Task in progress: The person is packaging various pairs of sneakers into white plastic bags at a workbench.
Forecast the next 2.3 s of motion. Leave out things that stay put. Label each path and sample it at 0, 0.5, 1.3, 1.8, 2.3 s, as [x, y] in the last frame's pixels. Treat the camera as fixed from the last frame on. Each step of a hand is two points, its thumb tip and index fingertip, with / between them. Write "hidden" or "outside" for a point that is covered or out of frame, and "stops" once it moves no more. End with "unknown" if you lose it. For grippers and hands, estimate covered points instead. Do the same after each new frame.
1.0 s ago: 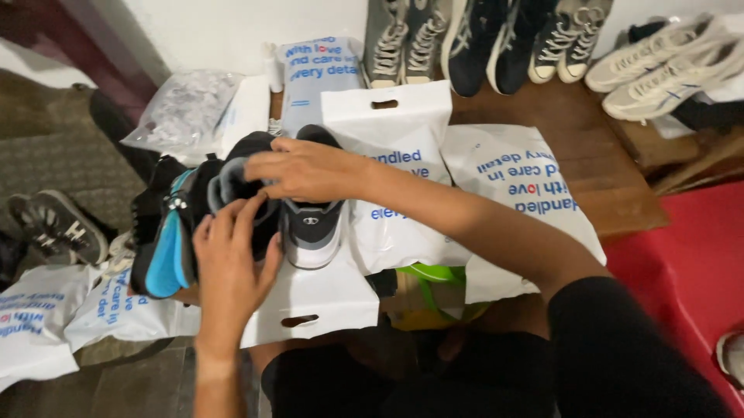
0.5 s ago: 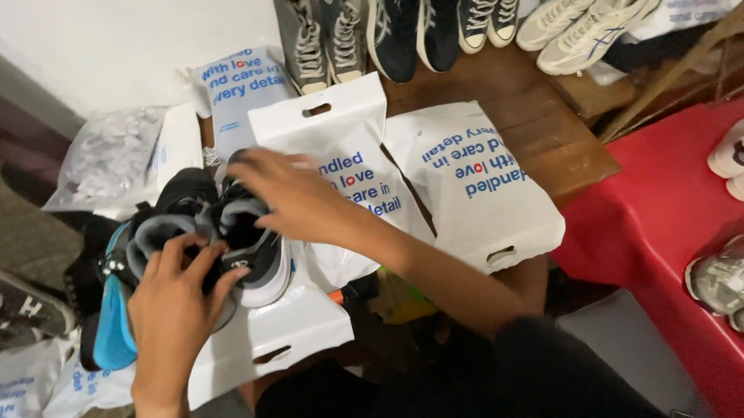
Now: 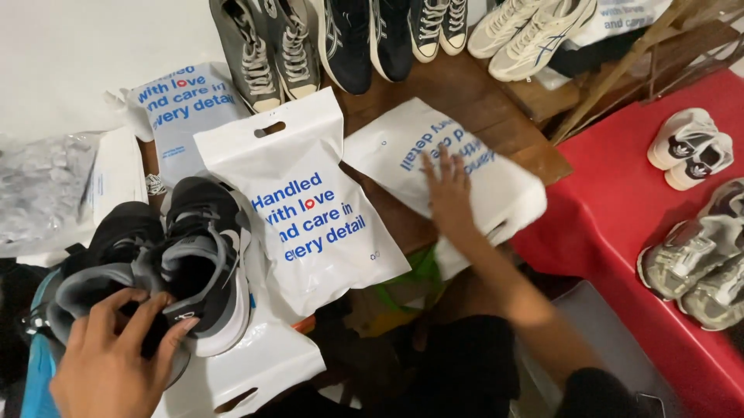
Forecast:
white plastic bag with blue lettering: [448, 180] [456, 133] [460, 103] [462, 96] [462, 78]
right hand: [454, 200]/[423, 150] [533, 169]/[537, 169] [514, 99]/[520, 99] [518, 92]/[548, 103] [419, 138]/[427, 105]

